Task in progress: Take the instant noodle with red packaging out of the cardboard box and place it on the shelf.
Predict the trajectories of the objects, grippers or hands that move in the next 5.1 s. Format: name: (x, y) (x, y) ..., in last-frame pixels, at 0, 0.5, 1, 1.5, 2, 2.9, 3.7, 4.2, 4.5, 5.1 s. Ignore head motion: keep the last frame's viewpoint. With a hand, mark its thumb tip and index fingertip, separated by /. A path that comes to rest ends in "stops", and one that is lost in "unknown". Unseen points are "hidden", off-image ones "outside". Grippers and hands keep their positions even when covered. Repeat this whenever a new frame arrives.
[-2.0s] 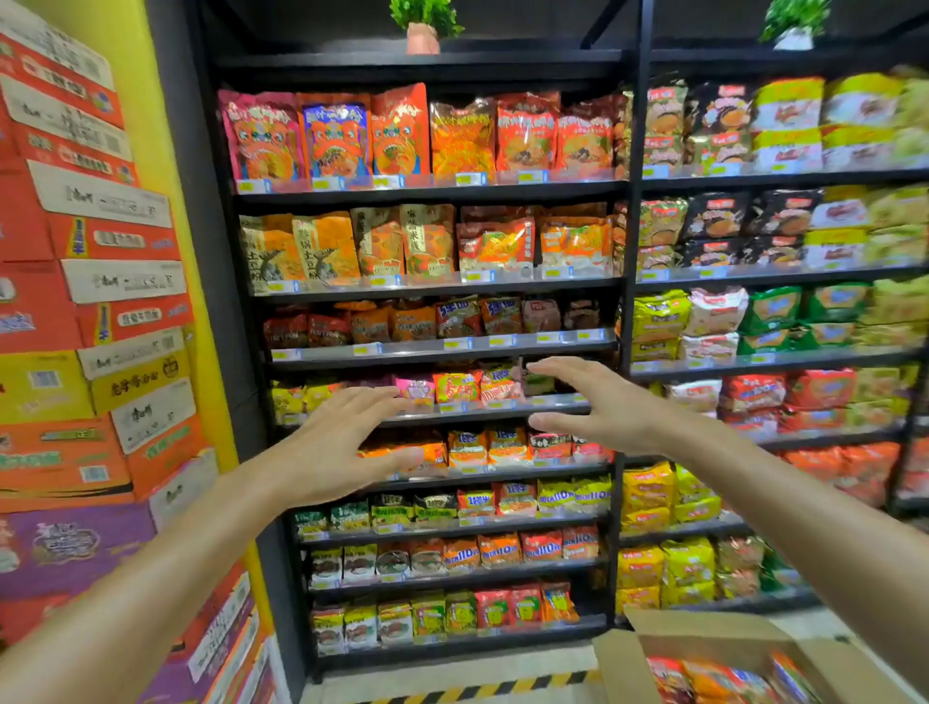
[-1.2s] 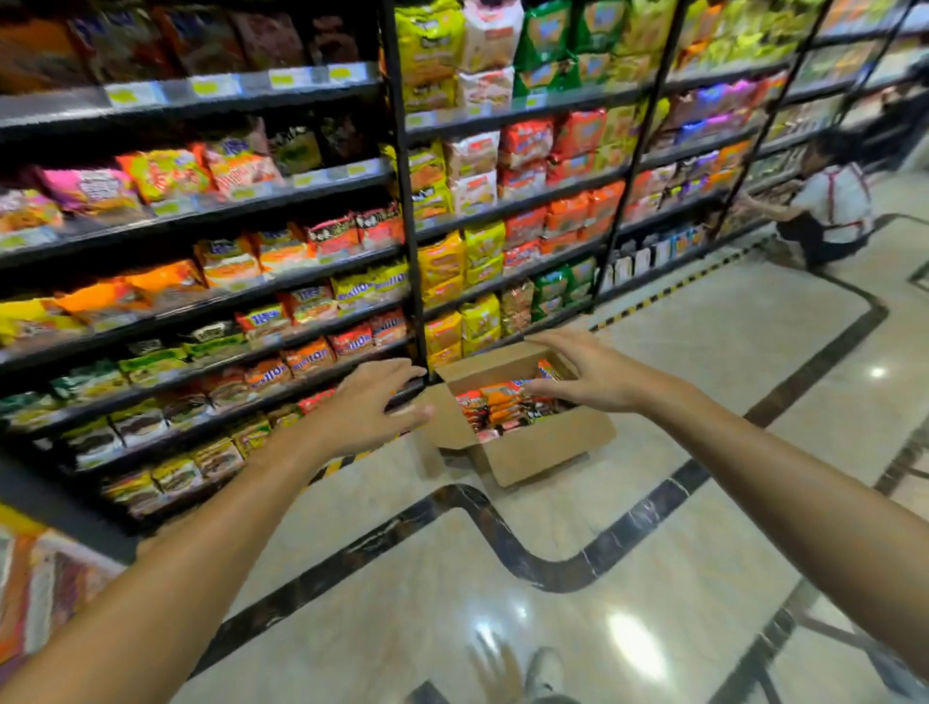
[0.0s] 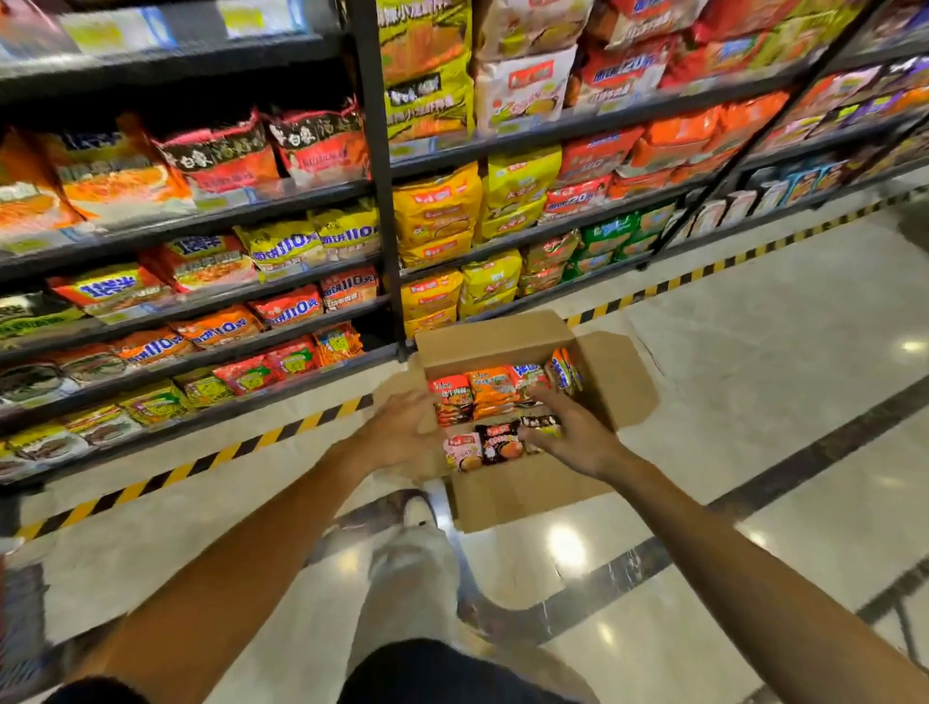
red instant noodle packet: (451, 392) (451, 392) (451, 392) (451, 392) (453, 390) (426, 369) (409, 372) (410, 334) (406, 261) (385, 84)
red instant noodle packet: hidden hidden hidden hidden hidden (455, 388) (450, 390) (461, 345) (480, 266) (543, 76)
left hand: (448, 429)/(440, 395) (451, 388)/(444, 377) (468, 406)/(458, 402) (461, 403)/(435, 407) (459, 400)/(443, 401) (426, 376)/(417, 368) (409, 379)/(402, 373) (410, 343)/(398, 338) (405, 276)/(390, 265) (394, 125)/(355, 92)
right hand: (519, 433)/(526, 392) (508, 380)/(513, 367) (505, 409)/(508, 398) (496, 422)/(497, 411) (504, 427)/(503, 413) (459, 409)/(462, 412) (452, 392)/(457, 401) (464, 353)/(468, 352) (488, 283)/(492, 273) (567, 102)/(569, 72)

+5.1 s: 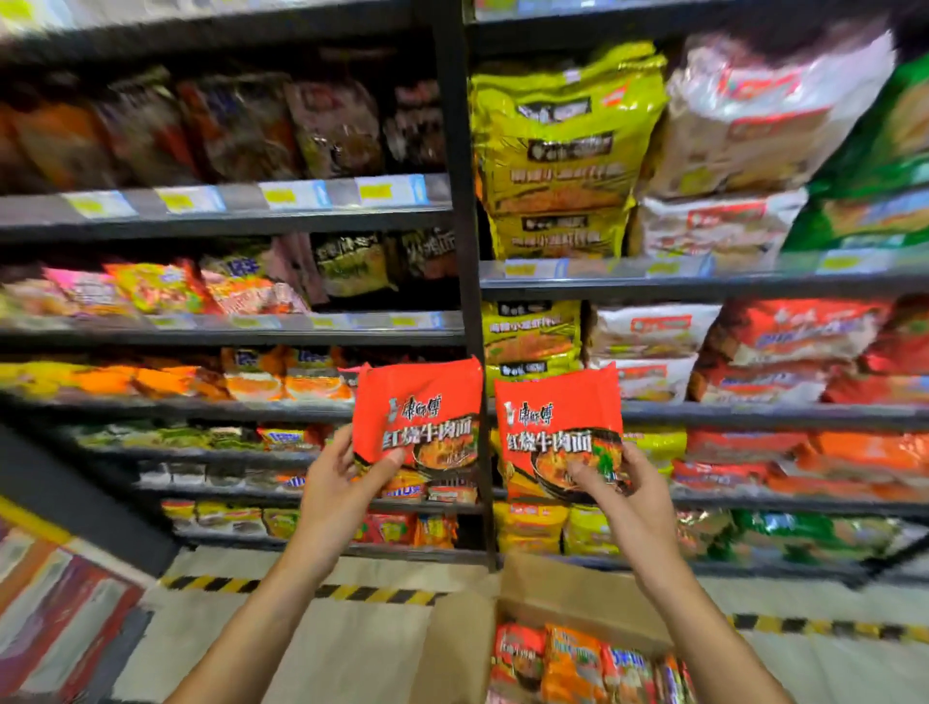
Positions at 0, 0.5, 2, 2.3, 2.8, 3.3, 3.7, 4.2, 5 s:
red instant noodle packet: (418, 420) (214, 445) outside outside outside outside outside outside outside
red instant noodle packet: (559, 434) (406, 398) outside outside outside outside outside outside outside
left hand: (402, 456)/(388, 426) (183, 497)/(162, 459) outside outside outside outside outside outside outside
right hand: (571, 466)/(584, 439) (426, 431)/(434, 398) outside outside outside outside outside outside outside

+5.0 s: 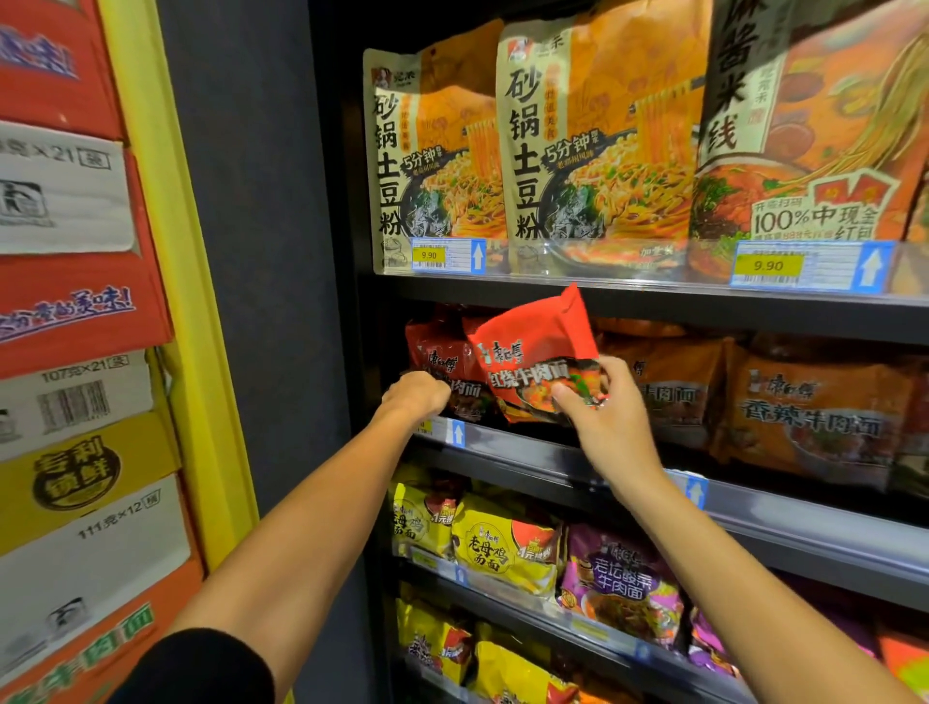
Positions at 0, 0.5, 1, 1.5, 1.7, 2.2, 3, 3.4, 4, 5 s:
red instant noodle packet: (537, 359) (508, 368) (530, 382) (537, 385) (534, 381) (534, 381) (534, 381) hidden hidden hidden
left hand: (439, 388)/(421, 391) (472, 405)/(445, 361) (498, 415)/(471, 378) (499, 422)/(474, 379) (498, 420)/(469, 382) (506, 425)/(493, 384) outside/(759, 584) unknown
right hand: (557, 388)/(575, 363) (528, 385)/(551, 403) (537, 403)/(585, 423) (549, 404)/(594, 428) (550, 405)/(588, 426) (542, 411)/(604, 439) outside unknown

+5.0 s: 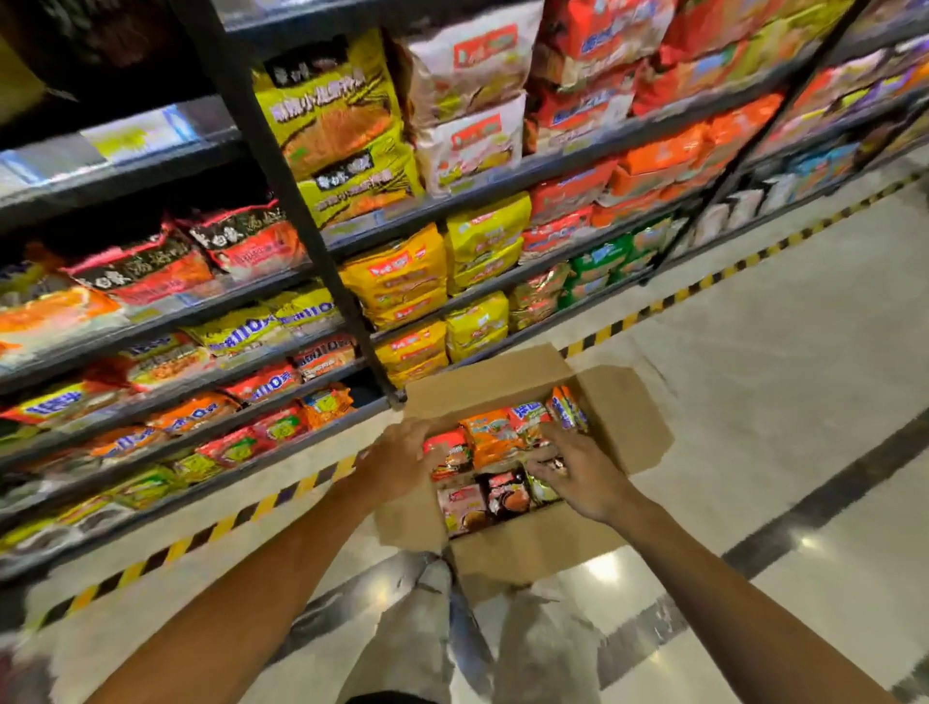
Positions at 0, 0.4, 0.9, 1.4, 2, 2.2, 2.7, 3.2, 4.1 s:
red instant noodle packet: (447, 451) (447, 451) (447, 451) (447, 451) (451, 446) (451, 444) (413, 429) stops
left hand: (448, 449)/(426, 431) (480, 449)/(462, 449) (463, 472)/(454, 470) (454, 458)/(443, 470) (450, 449)/(444, 461) (457, 445)/(448, 449) (417, 439)/(409, 430) (404, 444)/(394, 436) (409, 445)/(403, 437)
right hand: (520, 461)/(536, 429) (528, 444)/(528, 429) (493, 479)/(493, 465) (491, 483)/(489, 471) (483, 481)/(481, 471) (478, 479)/(477, 472) (454, 466)/(460, 469) (453, 447)/(467, 467) (446, 451)/(458, 450)

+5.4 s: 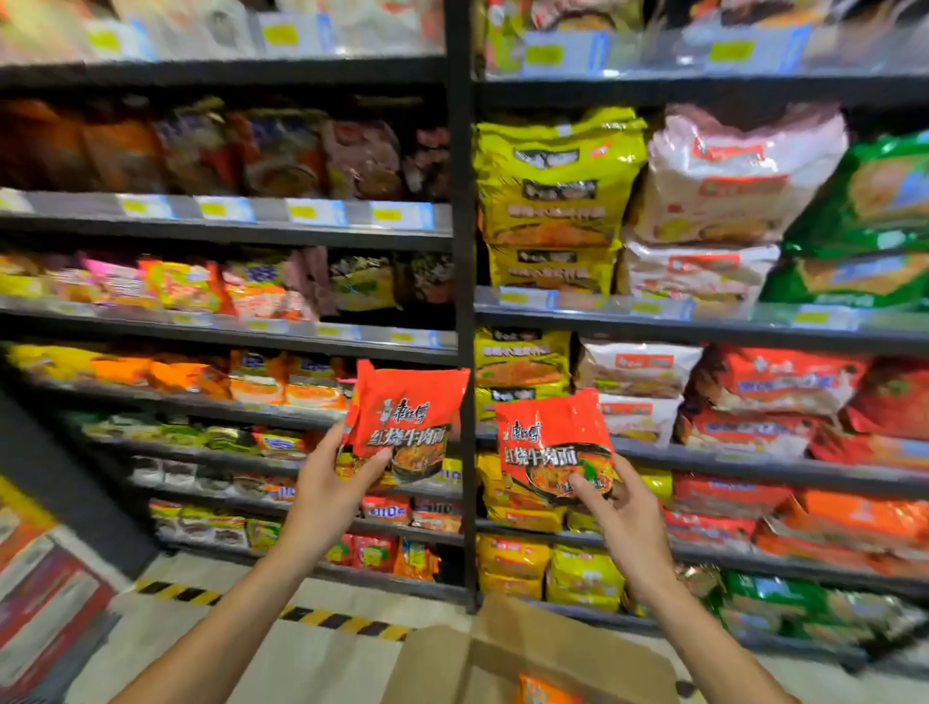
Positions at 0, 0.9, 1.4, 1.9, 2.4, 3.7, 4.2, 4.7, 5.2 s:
red instant noodle packet: (405, 421) outside outside outside outside outside outside outside outside
red instant noodle packet: (555, 446) (38, 388) outside outside outside outside outside outside outside
left hand: (388, 452)/(382, 418) outside outside outside outside outside outside outside outside
right hand: (574, 481)/(583, 451) (31, 434)/(60, 381) outside outside outside outside outside outside outside

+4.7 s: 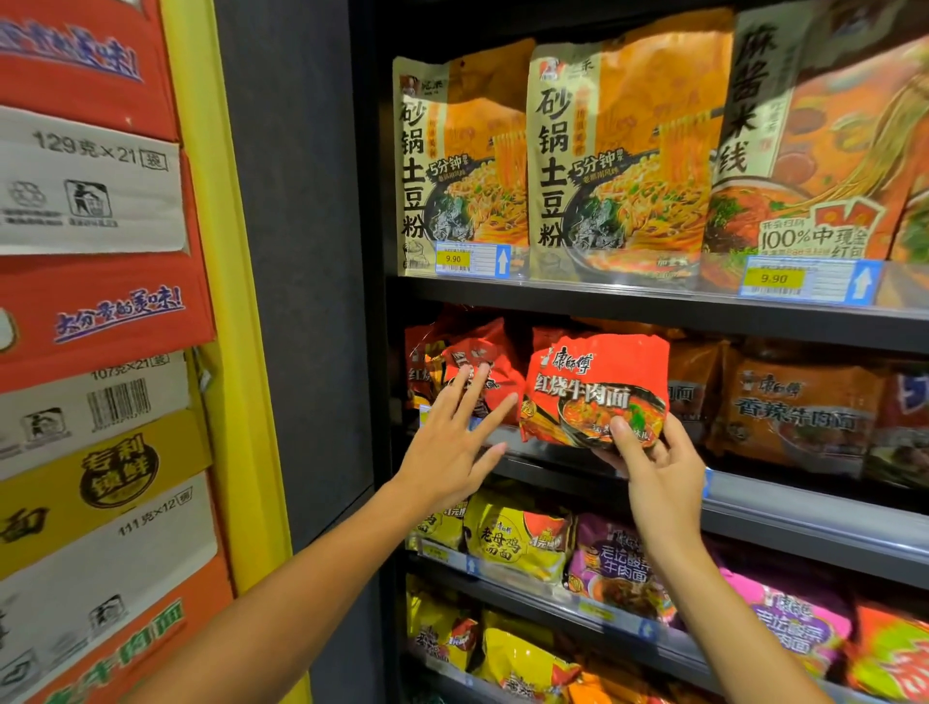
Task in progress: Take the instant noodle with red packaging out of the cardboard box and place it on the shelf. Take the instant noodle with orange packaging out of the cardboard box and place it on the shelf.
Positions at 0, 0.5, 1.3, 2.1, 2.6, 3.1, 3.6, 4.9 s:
red instant noodle packet: (480, 373) (448, 365) (439, 374) (439, 374) (439, 374) hidden hidden hidden
red instant noodle packet: (597, 389) (574, 372) (541, 385) (538, 382) (538, 382) hidden hidden hidden
left hand: (506, 439)/(510, 388) (490, 398)/(456, 361) (519, 447)/(516, 396) (505, 460)/(499, 408) (595, 538)/(585, 472) outside unknown
right hand: (617, 424)/(627, 404) (590, 396)/(604, 378) (560, 414)/(595, 363) (559, 463)/(558, 418) (702, 571)/(696, 514) unknown

